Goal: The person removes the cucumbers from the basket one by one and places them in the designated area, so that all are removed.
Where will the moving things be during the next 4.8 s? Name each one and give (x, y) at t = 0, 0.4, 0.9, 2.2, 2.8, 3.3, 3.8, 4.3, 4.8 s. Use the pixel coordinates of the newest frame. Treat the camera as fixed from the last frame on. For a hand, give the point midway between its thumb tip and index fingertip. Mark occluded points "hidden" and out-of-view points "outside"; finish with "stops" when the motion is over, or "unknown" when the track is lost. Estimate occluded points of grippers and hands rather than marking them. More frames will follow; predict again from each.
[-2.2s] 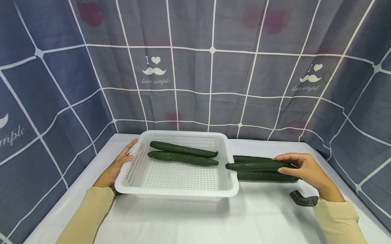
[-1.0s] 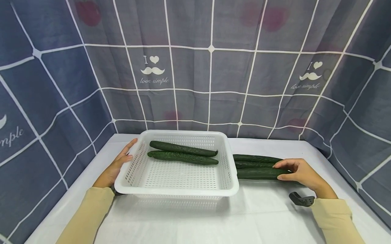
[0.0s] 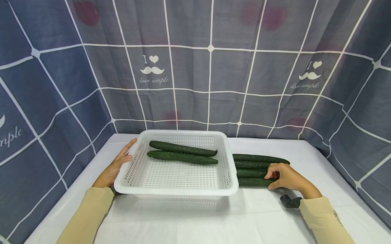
right hand: (267, 188) (268, 185) (263, 170) (238, 145) (227, 139) (216, 136) (207, 132) (199, 133) (191, 135)

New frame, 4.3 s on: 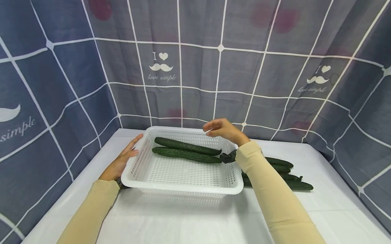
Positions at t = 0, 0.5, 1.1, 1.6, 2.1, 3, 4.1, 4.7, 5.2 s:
long dark green cucumber: (188, 146) (188, 146) (188, 146) (188, 146) (188, 146) (188, 149) (189, 145) (190, 141) (191, 136)
right hand: (204, 132) (197, 133) (190, 136) (190, 141) (192, 146) (189, 152) (187, 148) (187, 143) (188, 137)

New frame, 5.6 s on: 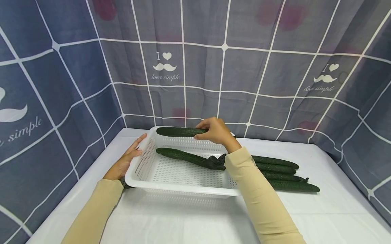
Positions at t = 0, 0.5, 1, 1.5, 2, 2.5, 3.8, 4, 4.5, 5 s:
long dark green cucumber: (197, 133) (202, 129) (208, 130) (216, 133) (226, 138) (236, 142) (257, 157) (260, 159) (267, 161) (276, 164)
right hand: (193, 134) (201, 131) (209, 132) (221, 135) (230, 140) (240, 144) (263, 160) (265, 161) (271, 163) (281, 166)

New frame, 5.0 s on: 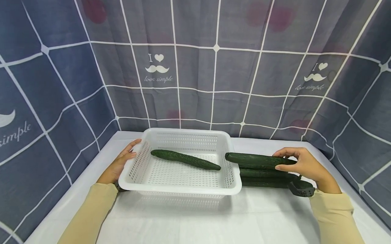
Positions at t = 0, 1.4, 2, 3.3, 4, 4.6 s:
long dark green cucumber: (270, 162) (277, 177) (274, 183) (272, 190) stops
right hand: (275, 164) (284, 180) (279, 187) (275, 195) (273, 194) (272, 192)

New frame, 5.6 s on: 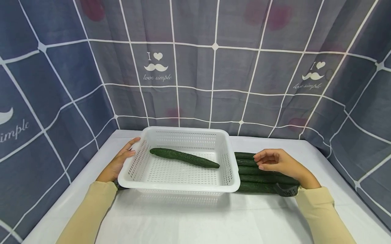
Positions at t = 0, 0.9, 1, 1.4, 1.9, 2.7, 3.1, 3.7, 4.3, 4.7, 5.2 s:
right hand: (257, 166) (243, 153) (241, 152) (234, 149) (227, 145) (215, 139) (209, 136) (199, 136) (192, 140) (188, 142) (184, 147)

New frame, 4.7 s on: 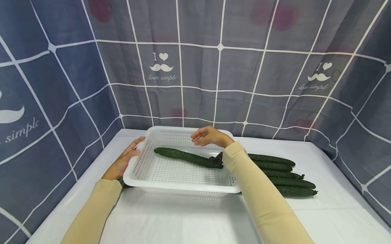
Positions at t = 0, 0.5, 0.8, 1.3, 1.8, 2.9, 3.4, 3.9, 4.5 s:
long dark green cucumber: (189, 157) (189, 157) (189, 157) (189, 157) (189, 156) (189, 150) (190, 144) (194, 138) (198, 133)
right hand: (192, 142) (188, 147) (190, 151) (188, 157) (187, 158) (187, 151) (188, 146) (193, 140) (201, 134)

